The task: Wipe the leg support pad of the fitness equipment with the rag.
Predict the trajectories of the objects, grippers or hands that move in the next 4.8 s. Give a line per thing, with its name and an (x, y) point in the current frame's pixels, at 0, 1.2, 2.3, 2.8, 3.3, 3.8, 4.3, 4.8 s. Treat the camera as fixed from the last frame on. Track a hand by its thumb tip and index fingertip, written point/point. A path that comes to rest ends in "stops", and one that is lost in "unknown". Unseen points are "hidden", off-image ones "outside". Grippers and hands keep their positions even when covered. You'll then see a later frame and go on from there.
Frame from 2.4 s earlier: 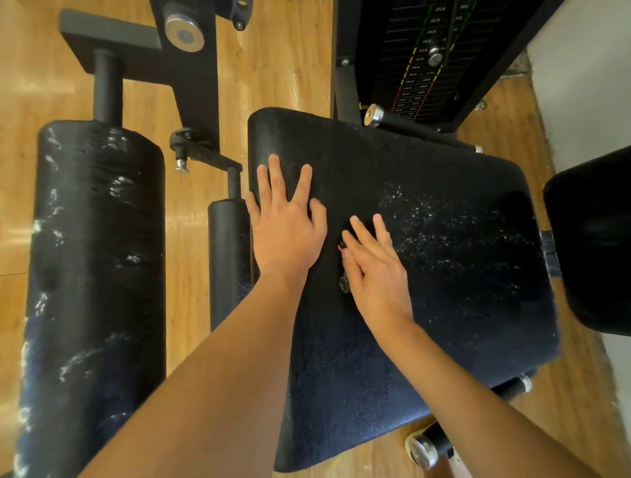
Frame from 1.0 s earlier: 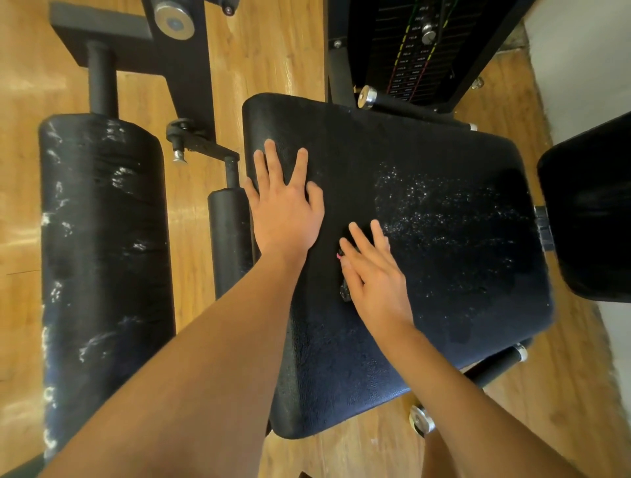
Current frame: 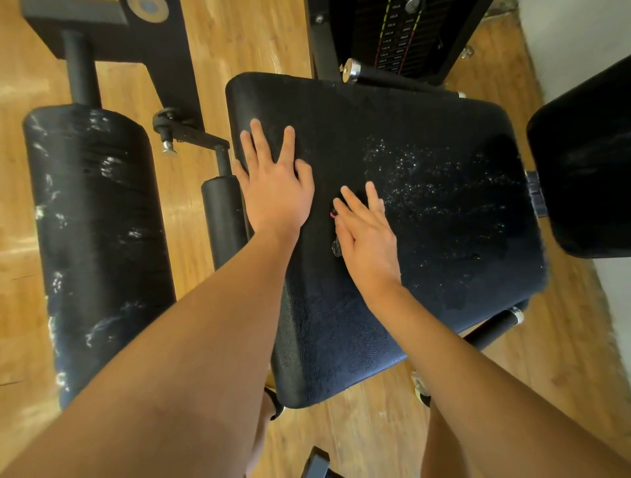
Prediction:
small dark rag: (337, 247) (349, 277) (358, 323) (364, 354) (373, 263) (345, 119) (342, 125) (333, 111)
left hand: (293, 158)/(282, 128) (294, 157)/(283, 128) (295, 157)/(284, 130) (302, 157)/(289, 126) (324, 135)/(304, 106) stops
right hand: (342, 218)/(339, 203) (357, 247)/(353, 230) (366, 293)/(363, 275) (370, 323)/(365, 301) (379, 240)/(378, 221) (350, 90)/(345, 80) (346, 90)/(341, 79) (335, 72)/(329, 71)

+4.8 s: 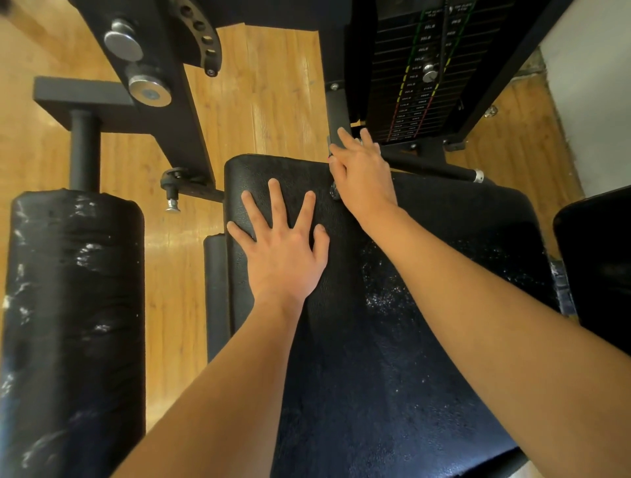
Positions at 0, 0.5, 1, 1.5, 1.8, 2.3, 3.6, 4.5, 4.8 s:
small dark rag: (335, 192) (339, 207) (339, 223) (341, 244) (339, 228) (341, 246) (343, 262) (350, 307) (348, 297)
right hand: (338, 157)/(333, 152) (340, 174)/(339, 160) (340, 189)/(340, 172) (342, 213)/(342, 191) (342, 195)/(343, 177) (346, 216)/(349, 196) (350, 232)/(354, 212) (356, 273)/(360, 251) (354, 265)/(357, 242)

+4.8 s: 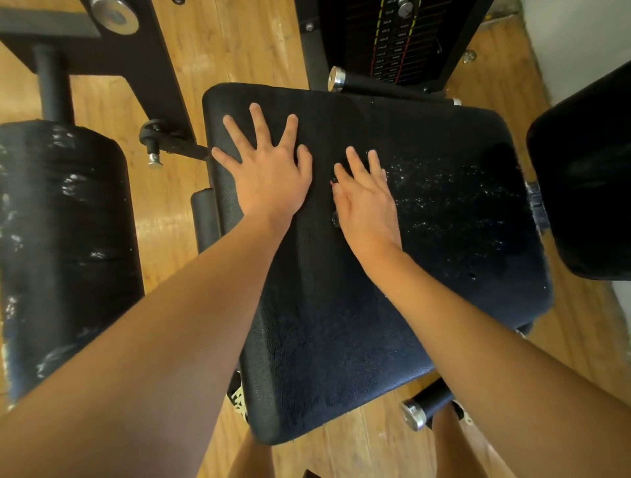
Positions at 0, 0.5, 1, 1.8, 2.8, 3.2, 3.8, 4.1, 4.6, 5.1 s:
small dark rag: (335, 219) (336, 224) (340, 241) (347, 278) (350, 303) (363, 355) (369, 376) (368, 360) (371, 325) (348, 142)
left hand: (300, 144)/(286, 114) (299, 145)/(286, 115) (299, 144)/(285, 115) (299, 143)/(285, 115) (309, 227)/(309, 194) (310, 226)/(307, 193) (309, 226)/(302, 192) (309, 224)/(295, 188) (305, 221)/(286, 188) (303, 225)/(288, 193)
right hand: (338, 184)/(341, 165) (341, 190)/(343, 172) (342, 207)/(345, 188) (352, 244)/(352, 222) (355, 268)/(356, 245) (368, 318)/(366, 294) (374, 341)/(373, 314) (369, 323)/(369, 297) (370, 295)/(365, 273) (351, 111)/(349, 99)

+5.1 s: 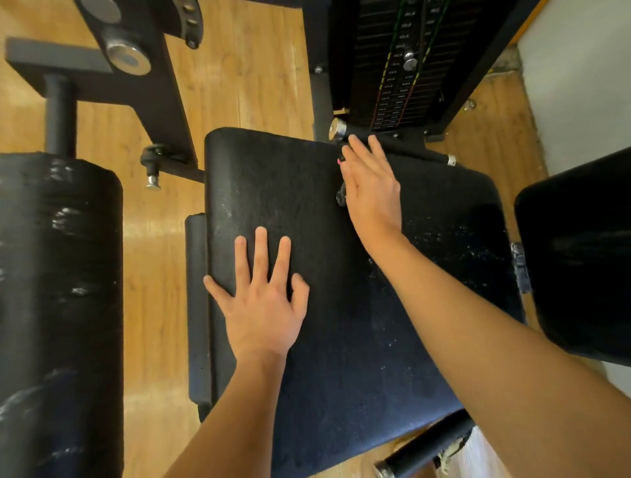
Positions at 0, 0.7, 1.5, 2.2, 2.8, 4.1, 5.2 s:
small dark rag: (342, 195) (342, 219) (341, 213) (341, 228) (343, 253) (347, 286) (349, 343)
right hand: (348, 167)/(347, 154) (351, 189)/(351, 170) (349, 183)/(351, 164) (348, 198)/(350, 178) (345, 224)/(348, 203) (350, 257)/(351, 236) (353, 310)/(355, 286)

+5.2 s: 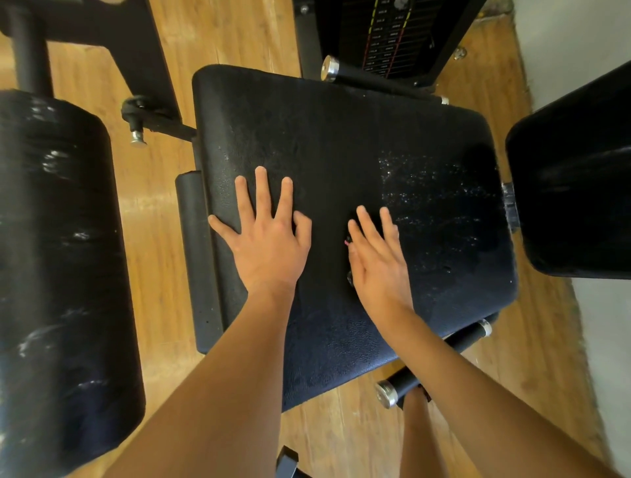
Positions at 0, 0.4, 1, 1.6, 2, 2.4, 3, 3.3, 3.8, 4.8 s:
small dark rag: (351, 277) (354, 301) (356, 318) (359, 330) (360, 331) (362, 354) (363, 355) (376, 311) (361, 131) (353, 120)
left hand: (292, 209)/(280, 178) (292, 209)/(280, 177) (293, 209)/(281, 177) (293, 209)/(281, 177) (292, 208)/(280, 177) (294, 209)/(281, 177) (317, 174)/(300, 141) (319, 173)/(300, 141) (317, 174)/(300, 143) (317, 174)/(302, 146)
right hand: (354, 245)/(354, 225) (358, 268)/(356, 245) (362, 286)/(360, 263) (366, 299)/(364, 276) (364, 298)/(362, 276) (371, 324)/(368, 299) (369, 328)/(361, 308) (382, 281)/(374, 265) (371, 103)/(370, 88) (358, 89)/(351, 78)

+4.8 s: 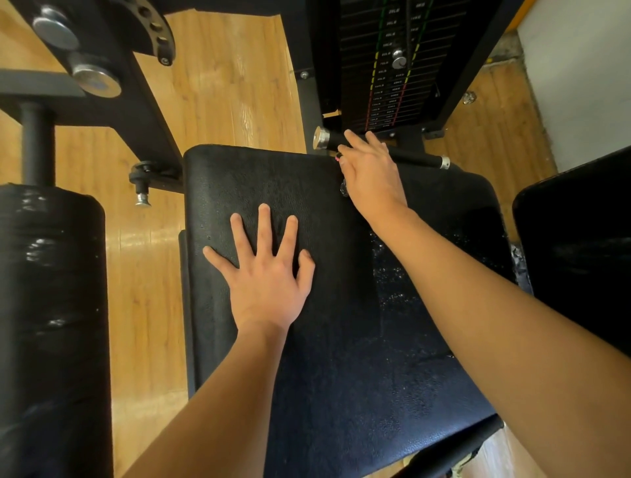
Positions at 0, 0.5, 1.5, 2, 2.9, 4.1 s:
small dark rag: (344, 188) (336, 184) (341, 227) (344, 240) (337, 224) (337, 274)
right hand: (347, 160)/(342, 147) (338, 153)/(333, 144) (344, 195)/(341, 177) (348, 211)/(346, 192) (340, 194)/(335, 178) (340, 245)/(339, 225)

